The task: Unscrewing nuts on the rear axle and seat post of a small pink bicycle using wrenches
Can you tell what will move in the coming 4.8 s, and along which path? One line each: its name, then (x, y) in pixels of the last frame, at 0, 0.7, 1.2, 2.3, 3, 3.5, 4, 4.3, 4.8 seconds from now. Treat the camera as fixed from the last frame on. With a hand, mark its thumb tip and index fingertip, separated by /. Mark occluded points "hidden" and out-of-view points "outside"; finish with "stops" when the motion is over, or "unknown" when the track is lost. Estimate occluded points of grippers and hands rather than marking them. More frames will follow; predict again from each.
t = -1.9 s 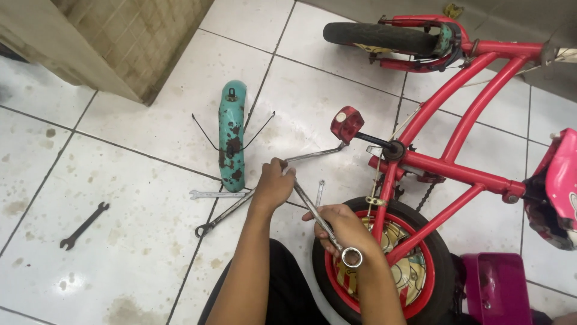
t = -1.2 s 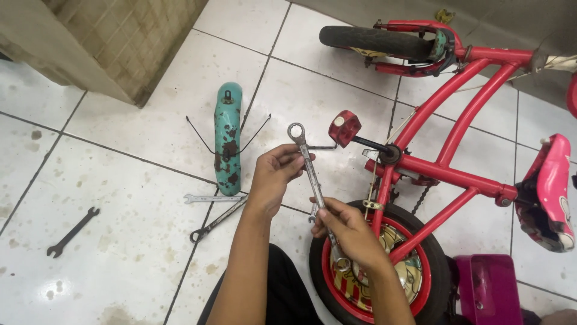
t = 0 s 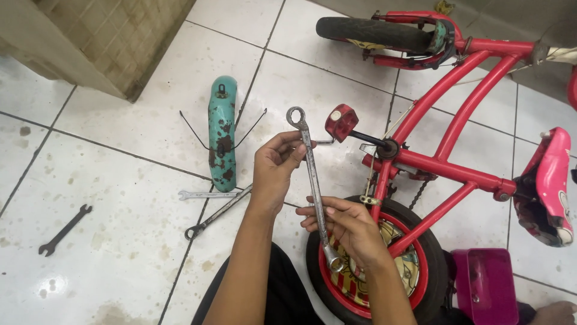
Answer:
large silver double-ended ring wrench: (315, 188) (316, 179) (315, 181) (187, 164) (102, 216) (37, 255) hidden hidden hidden
left hand: (307, 150)/(305, 136) (306, 149)/(310, 127) (304, 153)/(306, 129) (184, 161)/(183, 141) unknown
right hand: (329, 211)/(310, 199) (312, 218)/(322, 195) (334, 210)/(323, 195) (344, 205)/(347, 188) (353, 206)/(354, 193) (362, 210)/(358, 188) (364, 205)/(367, 194) (366, 212)/(367, 198) (367, 203)/(368, 202)

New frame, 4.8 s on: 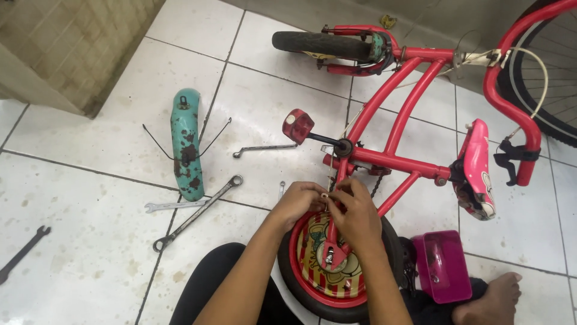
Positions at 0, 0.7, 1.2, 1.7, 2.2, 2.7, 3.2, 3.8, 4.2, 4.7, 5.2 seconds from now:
left hand: (318, 199)/(328, 194) (325, 200)/(331, 192) (330, 199)/(329, 192) (333, 199)/(328, 192) (331, 198)/(325, 186) (330, 196)/(318, 195) (333, 194)/(319, 193) (334, 194)/(322, 186) (334, 195)/(314, 179) (331, 198)/(318, 170) (334, 191)/(314, 189)

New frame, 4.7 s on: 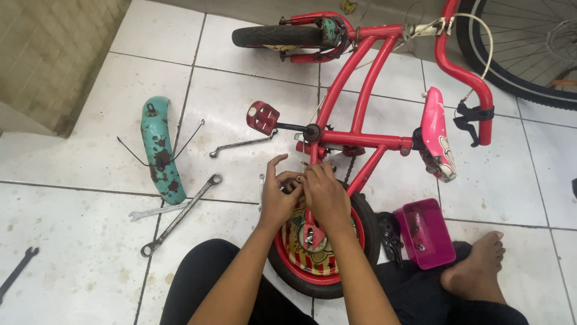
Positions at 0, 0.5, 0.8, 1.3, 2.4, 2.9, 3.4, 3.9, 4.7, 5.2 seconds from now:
left hand: (304, 184)/(288, 159) (306, 177)/(287, 178) (307, 184)/(293, 165) (303, 185)/(291, 166) (302, 185)/(286, 171) (304, 184)/(291, 171) (305, 181)/(289, 173) (305, 179)/(290, 188) (304, 183)/(294, 167) (305, 182)/(291, 167)

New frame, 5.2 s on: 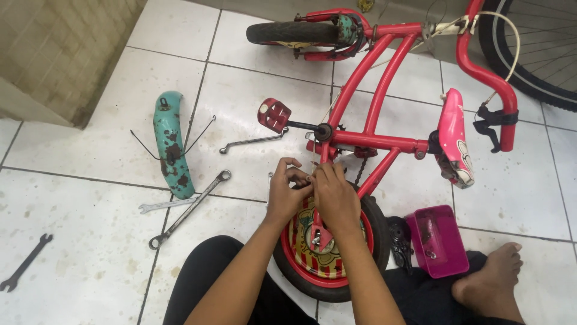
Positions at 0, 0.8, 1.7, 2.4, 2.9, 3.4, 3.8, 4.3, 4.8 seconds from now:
left hand: (315, 183)/(301, 168) (310, 182)/(303, 164) (312, 189)/(304, 166) (312, 176)/(305, 170) (308, 181)/(311, 178) (309, 188)/(315, 181) (310, 183)/(316, 180) (312, 187)/(314, 179) (310, 196)/(316, 176)
right hand: (312, 177)/(318, 178) (313, 177)/(320, 178) (328, 191)/(316, 179) (316, 192)/(319, 179) (314, 189)/(317, 181) (325, 186)/(319, 178) (319, 192)/(318, 177) (329, 183)/(323, 175) (315, 184)/(316, 181)

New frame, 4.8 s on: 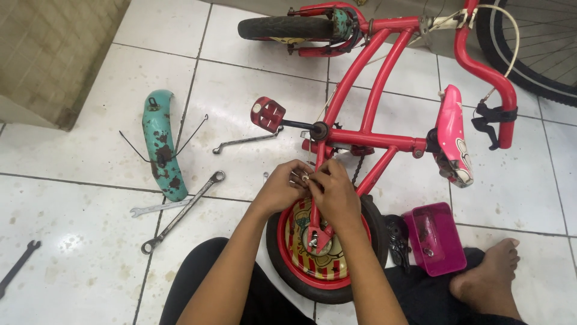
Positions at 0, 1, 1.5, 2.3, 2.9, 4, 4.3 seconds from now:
left hand: (305, 195)/(311, 175) (311, 186)/(313, 172) stops

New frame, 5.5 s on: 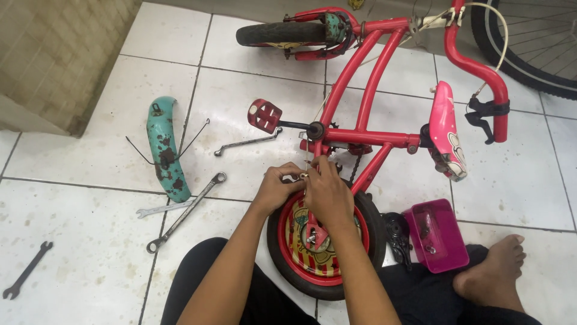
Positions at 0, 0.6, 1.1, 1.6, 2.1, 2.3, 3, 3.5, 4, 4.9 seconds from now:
left hand: (309, 184)/(310, 175) (306, 183)/(304, 184) (305, 183)/(308, 178) (306, 182)/(307, 178) (307, 185)/(307, 180) (307, 185)/(306, 183) stops
right hand: (309, 179)/(310, 176) (307, 178)/(308, 177) (307, 178)/(308, 177) (307, 179)/(308, 178) (305, 182)/(309, 178) (308, 180)/(309, 178) (309, 177)/(314, 164) (310, 174)/(316, 156) (313, 175)/(312, 176) (312, 176)/(311, 181)

